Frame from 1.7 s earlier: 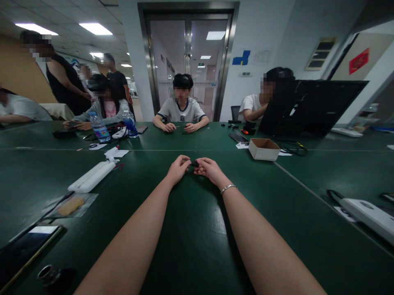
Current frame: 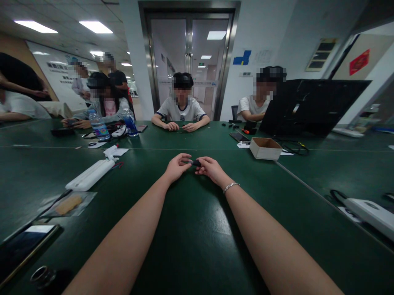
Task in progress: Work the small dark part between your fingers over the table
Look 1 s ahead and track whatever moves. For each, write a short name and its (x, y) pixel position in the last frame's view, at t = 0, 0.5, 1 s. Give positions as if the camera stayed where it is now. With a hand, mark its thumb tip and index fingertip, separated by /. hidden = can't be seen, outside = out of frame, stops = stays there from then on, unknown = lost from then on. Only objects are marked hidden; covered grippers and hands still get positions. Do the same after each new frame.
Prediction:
left hand: (192, 165)/(191, 158) (195, 164)/(192, 160) (195, 161)/(189, 166)

